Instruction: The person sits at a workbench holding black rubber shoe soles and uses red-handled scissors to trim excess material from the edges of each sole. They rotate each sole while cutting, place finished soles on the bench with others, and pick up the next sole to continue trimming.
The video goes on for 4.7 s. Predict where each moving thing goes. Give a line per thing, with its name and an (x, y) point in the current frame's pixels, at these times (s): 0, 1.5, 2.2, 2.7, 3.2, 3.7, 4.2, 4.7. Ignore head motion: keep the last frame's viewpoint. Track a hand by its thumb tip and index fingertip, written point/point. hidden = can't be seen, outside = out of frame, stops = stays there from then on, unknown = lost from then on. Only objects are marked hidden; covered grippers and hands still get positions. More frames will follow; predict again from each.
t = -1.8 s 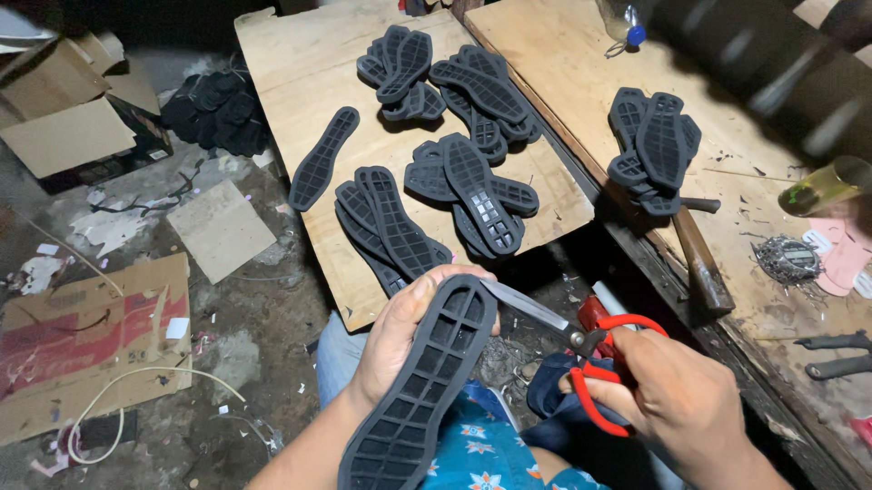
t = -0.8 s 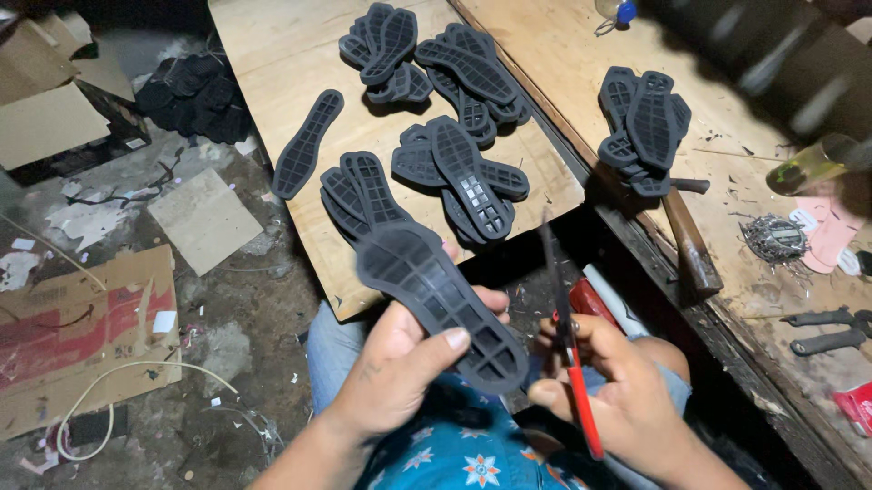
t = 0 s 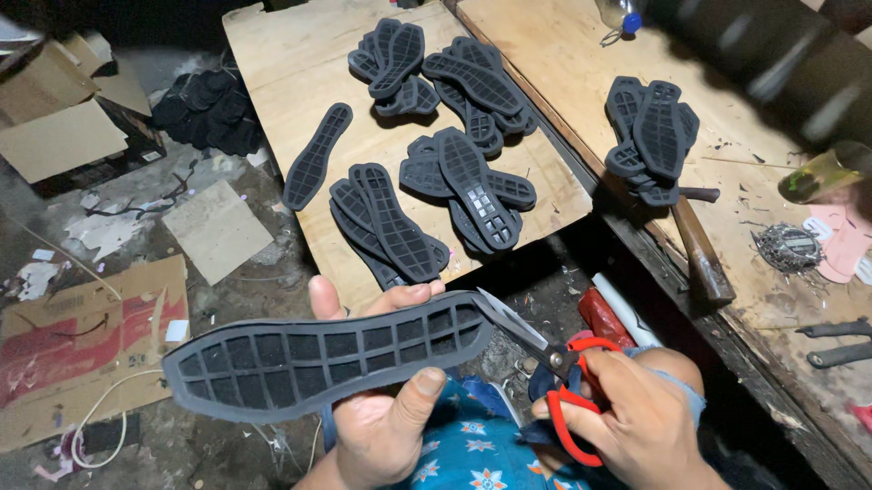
black rubber shoe sole: (327, 357) (321, 369) (321, 349) (344, 319) (370, 315) (383, 316) (392, 322) (398, 323)
left hand: (438, 369)/(320, 281) (422, 376)/(305, 288) (419, 374)/(320, 262) (410, 367)/(349, 244) (416, 367)/(379, 249) (432, 375)/(405, 258) (450, 386)/(432, 273) (456, 395)/(451, 296)
right hand: (547, 413)/(576, 364) (545, 419)/(569, 384) (543, 418)/(579, 365) (557, 424)/(582, 370) (549, 427)/(579, 373) (553, 433)/(573, 376) (556, 433)/(578, 379) (552, 431)/(579, 382)

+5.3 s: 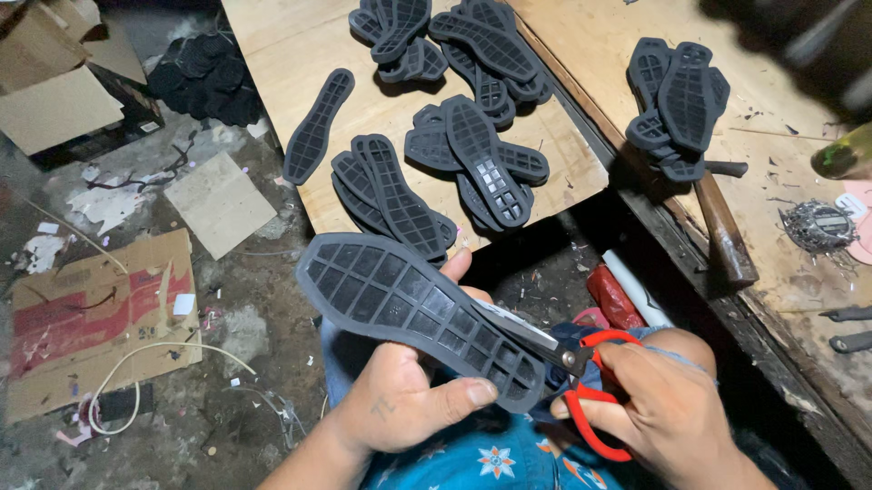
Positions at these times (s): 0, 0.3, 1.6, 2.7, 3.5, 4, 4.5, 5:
black rubber shoe sole: (420, 314) (423, 317) (425, 330) (447, 327) (460, 336) (464, 340) (467, 343) (456, 328)
left hand: (483, 397)/(488, 314) (494, 407)/(498, 317) (507, 423)/(504, 310) (453, 344)/(473, 311) (462, 357)/(482, 318) (467, 365)/(486, 319) (471, 369)/(491, 331) (430, 304)/(467, 286)
right hand: (566, 415)/(591, 361) (565, 413)/(590, 359) (558, 423)/(585, 372) (570, 405)/(602, 354) (565, 402)/(600, 353) (561, 405)/(596, 348) (566, 399)/(596, 343) (562, 398)/(595, 347)

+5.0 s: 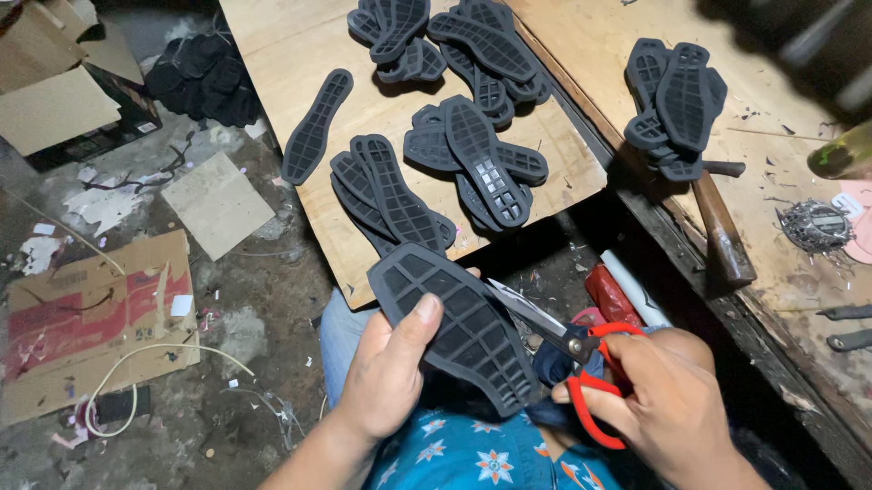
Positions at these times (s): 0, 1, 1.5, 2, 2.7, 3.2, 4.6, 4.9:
black rubber shoe sole: (456, 327) (478, 335) (487, 337) (470, 323) (456, 342) (456, 365) (515, 337) (499, 339)
red-handled scissors: (576, 346) (571, 326) (575, 317) (578, 321) (579, 321) (586, 327) (585, 343) (568, 337)
left hand: (431, 303)/(468, 284) (461, 309)/(494, 307) (478, 314)/(508, 317) (465, 293)/(474, 268) (465, 314)/(471, 279) (472, 338)/(484, 287) (525, 368)/(529, 279) (512, 387)/(511, 298)
right hand: (563, 396)/(595, 346) (565, 375)/(601, 331) (571, 365)/(608, 321) (568, 368)/(607, 325) (577, 369)/(617, 337) (593, 377)/(627, 330) (580, 399)/(549, 328) (572, 400)/(527, 331)

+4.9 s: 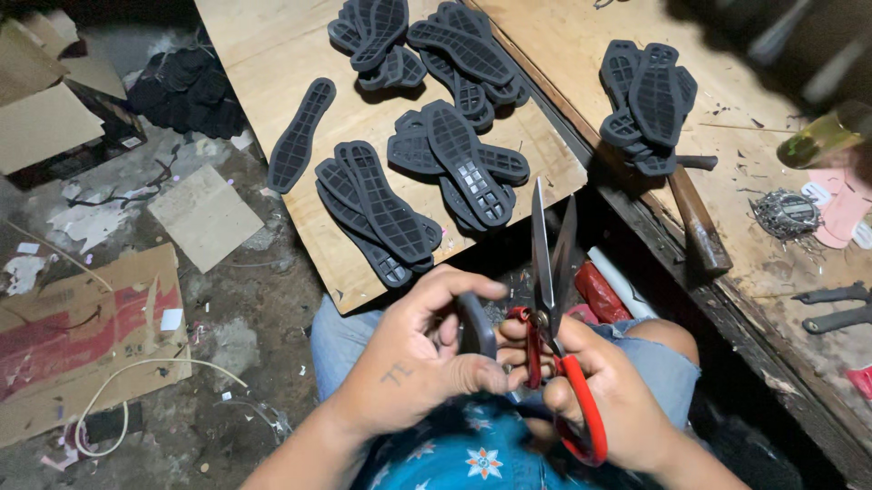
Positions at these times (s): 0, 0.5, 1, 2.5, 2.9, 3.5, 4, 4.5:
black rubber shoe sole: (478, 333) (456, 320) (459, 319) (456, 334) (465, 338) (464, 339) (468, 345) (461, 340)
red-handled scissors: (550, 331) (571, 358) (583, 363) (580, 354) (544, 355) (540, 362) (539, 362) (549, 369)
left hand: (492, 378)/(490, 293) (484, 354)/(443, 315) (482, 350)/(447, 308) (453, 346)/(448, 319) (417, 304)/(426, 287) (413, 309)/(426, 295) (432, 326)/(436, 305) (435, 332)/(444, 313)
right hand: (555, 391)/(512, 328) (554, 413)/(585, 348) (574, 419)/(600, 362) (570, 417)/(594, 350) (535, 419)/(554, 360) (530, 420)/(549, 362) (528, 423)/(551, 362) (549, 431)/(562, 374)

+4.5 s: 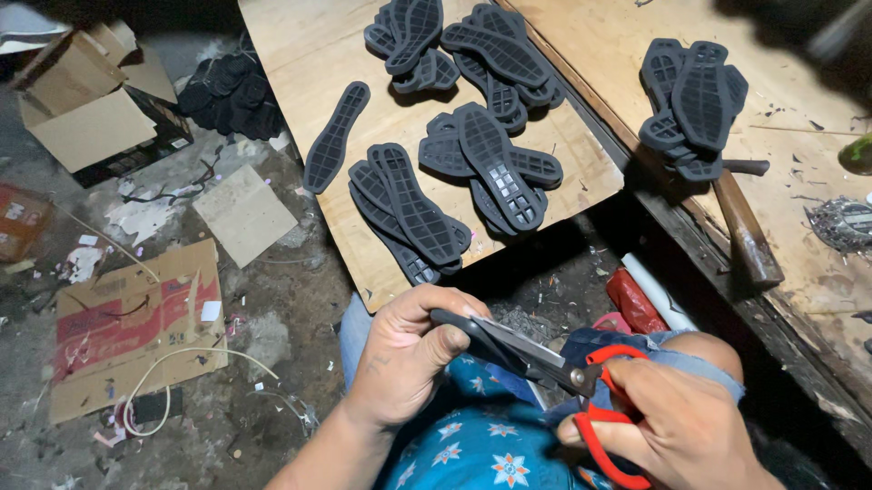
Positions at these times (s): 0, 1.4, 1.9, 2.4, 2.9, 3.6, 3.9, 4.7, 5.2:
black rubber shoe sole: (488, 346) (469, 343) (498, 347) (471, 356) (451, 396) (414, 418) (416, 418) (483, 431) (460, 318)
red-handled scissors: (578, 378) (612, 384) (574, 365) (607, 332) (621, 336) (629, 355) (642, 352) (594, 333) (560, 356)
left hand: (462, 336)/(471, 318) (474, 361)/(479, 338) (475, 303)/(471, 252) (424, 269)/(496, 219) (432, 293)/(515, 281) (441, 299)/(523, 315) (445, 307)/(525, 321) (493, 331)/(569, 371) (400, 233)/(399, 217)
right hand: (576, 442)/(591, 384) (632, 444)/(648, 375) (567, 426)/(588, 369) (592, 389)/(634, 325) (625, 390)/(661, 328) (647, 396)/(681, 338) (642, 402)/(680, 345) (575, 399)/(577, 339) (539, 430)/(525, 361)

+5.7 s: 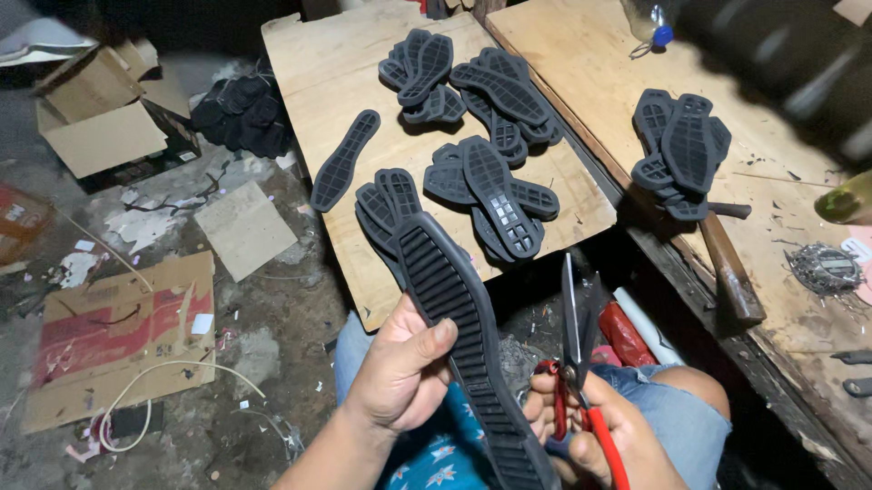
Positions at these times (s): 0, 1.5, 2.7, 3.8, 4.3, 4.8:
black rubber shoe sole: (470, 351) (471, 372) (481, 365) (476, 357) (475, 357) (487, 364)
red-handled scissors: (575, 381) (544, 413) (556, 385) (534, 430) stops
left hand: (450, 326)/(459, 275) (466, 352)/(484, 324) (460, 359)/(492, 338) (466, 350)/(481, 331) (471, 357)/(483, 336) (482, 370)/(497, 341)
right hand: (582, 438)/(541, 379) (547, 479)/(538, 436) (580, 426)/(528, 407) (536, 484)/(523, 445) (526, 483)/(528, 441) (523, 471)/(527, 434)

